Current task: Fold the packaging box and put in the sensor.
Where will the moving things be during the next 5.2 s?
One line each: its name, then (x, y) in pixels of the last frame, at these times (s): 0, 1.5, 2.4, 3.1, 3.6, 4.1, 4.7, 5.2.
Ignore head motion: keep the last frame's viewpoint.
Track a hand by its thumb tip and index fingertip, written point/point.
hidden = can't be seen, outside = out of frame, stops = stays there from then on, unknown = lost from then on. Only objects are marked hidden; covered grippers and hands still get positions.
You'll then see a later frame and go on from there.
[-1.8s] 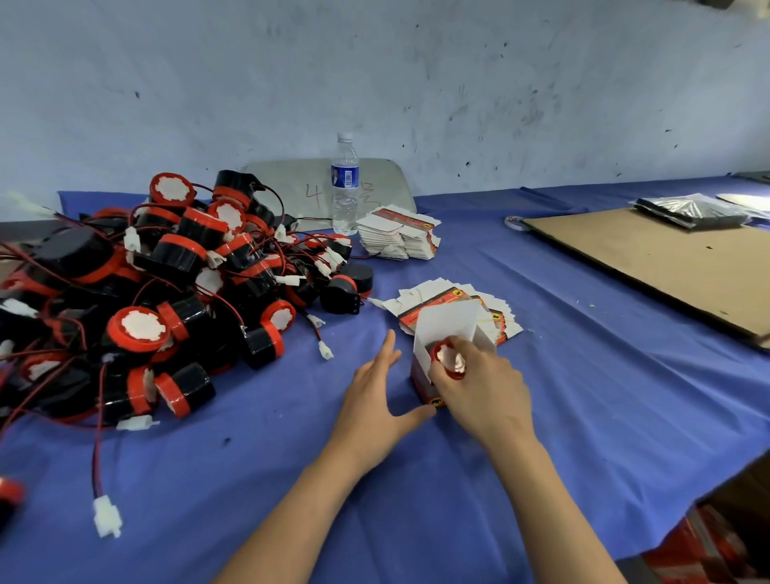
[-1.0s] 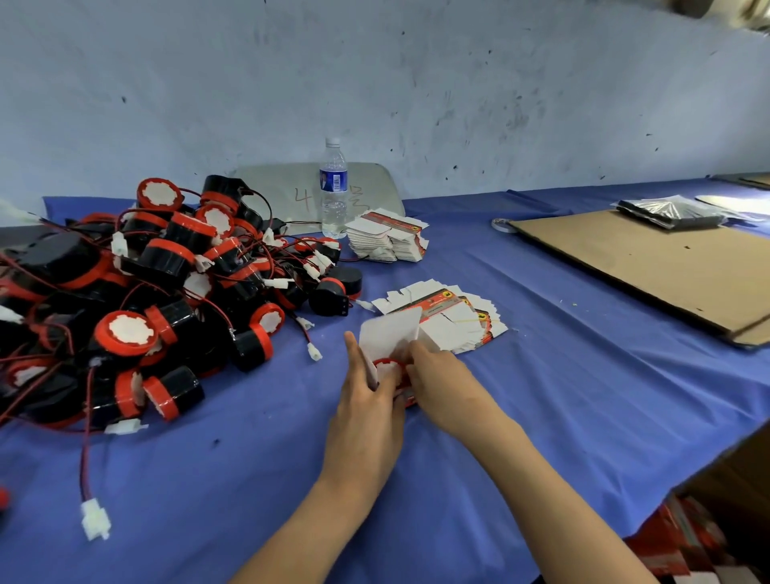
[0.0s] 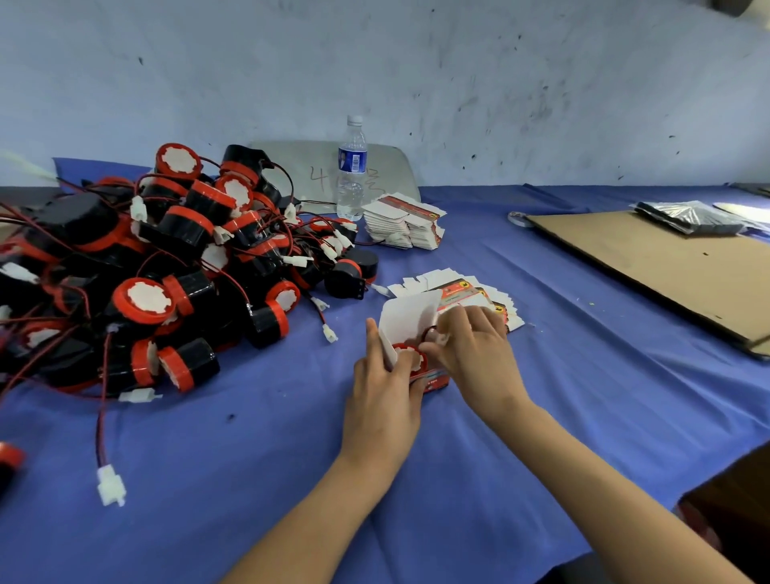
red and white packaging box: (415, 355) (426, 354) (425, 365) (430, 364) (422, 367) (413, 367) (415, 367) (431, 387)
left hand: (419, 372)/(414, 346) (421, 373)/(421, 319) (418, 375)/(422, 351) (447, 391)/(430, 372) (441, 396)/(434, 379) (431, 397)/(394, 321) (422, 404)/(405, 329) (420, 371)/(419, 357)
right hand: (422, 337)/(445, 327) (420, 350)/(434, 353) (443, 355)/(434, 348) (449, 317)/(447, 315) (409, 349)/(410, 332) (407, 365)/(405, 345) (414, 385)/(401, 341) (424, 404)/(426, 358)

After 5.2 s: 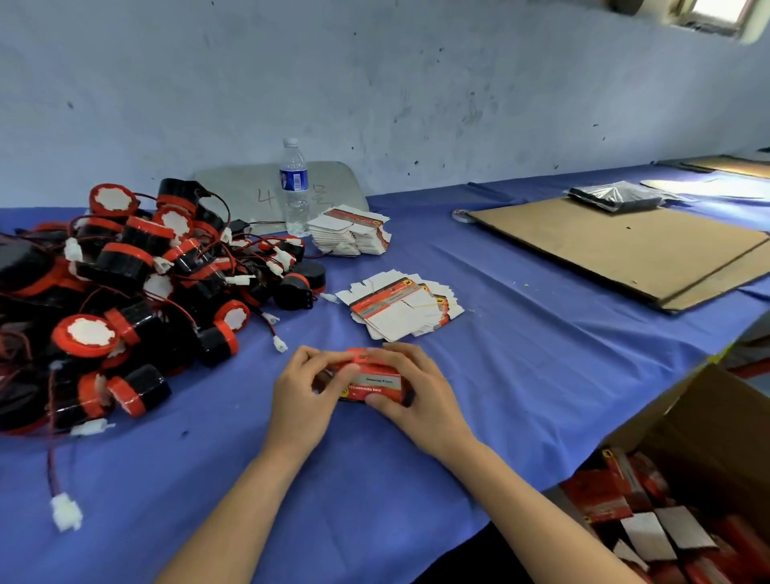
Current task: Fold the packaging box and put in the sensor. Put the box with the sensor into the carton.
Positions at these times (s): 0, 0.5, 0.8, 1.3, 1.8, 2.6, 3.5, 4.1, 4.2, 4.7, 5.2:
red and white packaging box: (371, 378) (394, 398) (441, 381) hidden hidden hidden hidden hidden hidden hidden hidden
red and white packaging box: (392, 307) (392, 307) (392, 307) (392, 307) (384, 301) (310, 313) (293, 319) (304, 333) (305, 333) (317, 337) (318, 337)
left hand: (359, 365)/(357, 352) (410, 417)/(397, 375) (398, 400)/(391, 356) (380, 364)/(391, 362) (330, 348)/(359, 354) (302, 333)/(243, 307) (342, 345)/(262, 292) (315, 336)/(278, 298) (314, 340)/(278, 301) (324, 346)/(287, 300) (318, 342)/(280, 297)
right hand: (367, 395)/(365, 353) (422, 339)/(416, 381) (489, 323)/(463, 362) (520, 327)/(559, 321) (369, 320)/(386, 304) (352, 293)/(342, 288) (320, 301)/(303, 285) (305, 313)/(299, 300) (309, 311)/(302, 305) (322, 298)/(316, 314) (319, 307)/(319, 327)

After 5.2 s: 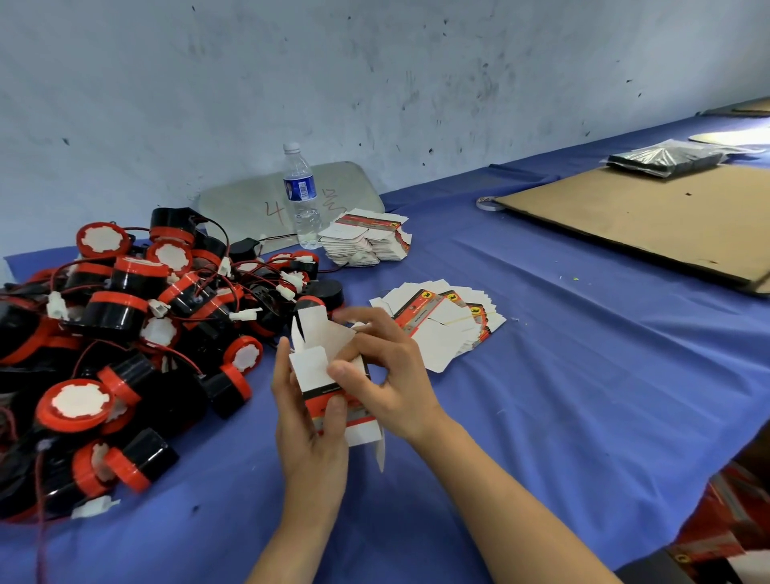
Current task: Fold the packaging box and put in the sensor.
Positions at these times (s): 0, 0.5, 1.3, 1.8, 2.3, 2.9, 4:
red and white packaging box: (334, 388) (341, 391) (343, 388) (341, 387) (342, 389) (340, 381) (303, 371)
left hand: (335, 394)/(286, 337) (334, 393)/(291, 336) (337, 385)/(336, 364) (334, 389)/(333, 381) (334, 389)/(335, 368) (244, 369)/(246, 345) (224, 370)/(204, 371)
right hand: (332, 350)/(336, 369) (342, 358)/(311, 334) (365, 329)/(361, 309) (365, 331)/(365, 291) (365, 331)/(366, 286) (334, 333)/(328, 340) (325, 370)/(327, 326)

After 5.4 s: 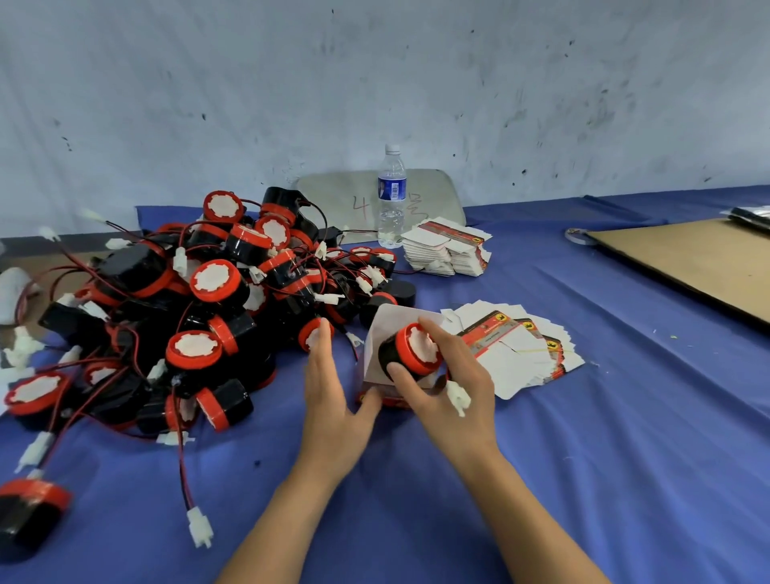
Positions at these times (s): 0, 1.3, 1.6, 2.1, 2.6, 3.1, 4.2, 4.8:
red and white packaging box: (387, 365) (398, 364) (407, 369) (406, 370) (408, 370) (415, 371) (399, 369) (392, 361)
black and red wired sensor: (410, 352) (392, 371) (396, 375) (399, 381) (406, 381) (414, 382) hidden hidden
left hand: (385, 378)/(329, 317) (395, 388)/(400, 383) (405, 394)/(396, 389) (410, 400)/(410, 389) (411, 398)/(417, 342) (428, 401)/(414, 337) (396, 387)/(397, 352) (392, 391)/(405, 361)
right hand: (390, 363)/(412, 320) (414, 347)/(430, 361) (451, 330)/(483, 316) (441, 345)/(455, 348) (429, 367)/(424, 369) (435, 364)/(417, 353) (408, 371)/(408, 359) (409, 360)/(408, 342)

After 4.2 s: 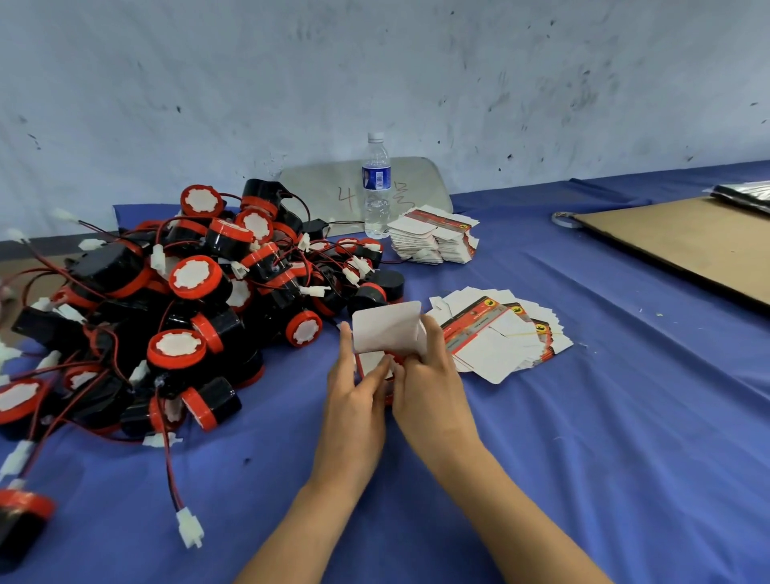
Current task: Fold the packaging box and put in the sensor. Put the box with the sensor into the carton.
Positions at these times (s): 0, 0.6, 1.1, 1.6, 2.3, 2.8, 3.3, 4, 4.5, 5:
red and white packaging box: (386, 359) (379, 351) (427, 390) (416, 394) (405, 391) (426, 392) (451, 443) (660, 420) outside hidden
left hand: (386, 377)/(385, 342) (382, 382)/(394, 351) (436, 411)/(436, 391) (409, 390)/(402, 388) (371, 386)/(383, 381) (404, 401)/(409, 354) (470, 461)/(448, 407) (438, 408)/(426, 366) (399, 380)/(419, 361) (404, 372)/(419, 358)
right hand: (397, 361)/(398, 349) (398, 350)/(396, 332) (422, 323)/(421, 355) (403, 374)/(385, 361) (390, 390)/(383, 360) (416, 398)/(420, 356) (471, 368)/(463, 403) (732, 419)/(664, 406) (710, 372)/(744, 375) (458, 359)/(477, 331)

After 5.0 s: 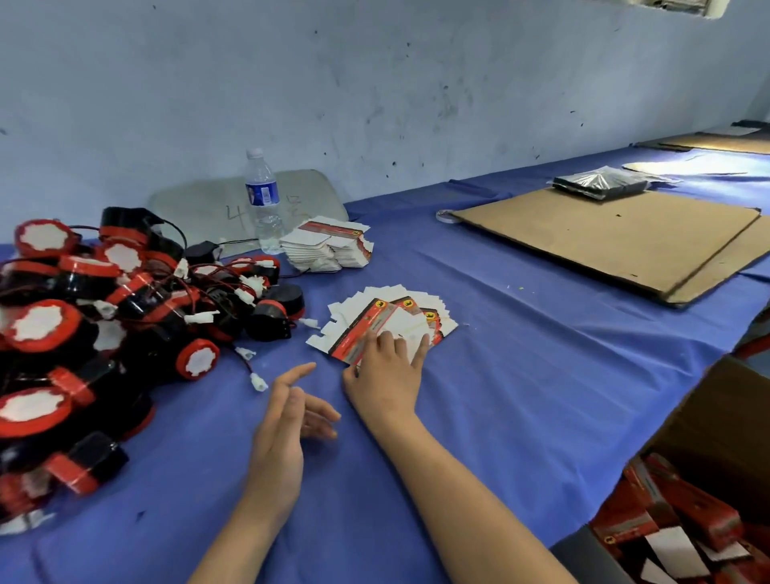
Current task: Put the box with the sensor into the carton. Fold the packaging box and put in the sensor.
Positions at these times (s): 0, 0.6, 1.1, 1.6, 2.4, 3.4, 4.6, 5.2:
red and white packaging box: (372, 331) (321, 335) (295, 358) (292, 362) (282, 383) (304, 381) (315, 390) (314, 390)
left hand: (301, 380)/(316, 365) (279, 374)/(245, 346) (289, 379)/(233, 344) (342, 394)/(265, 340) (329, 405)/(283, 363) (343, 417)/(256, 337) (344, 416)/(288, 337) (342, 415)/(281, 333)
right hand: (360, 358)/(375, 329) (363, 334)/(347, 342) (318, 348)/(337, 312) (311, 363)/(287, 372) (292, 366)/(283, 339) (315, 377)/(301, 342) (313, 361)/(297, 347) (309, 362)/(297, 373)

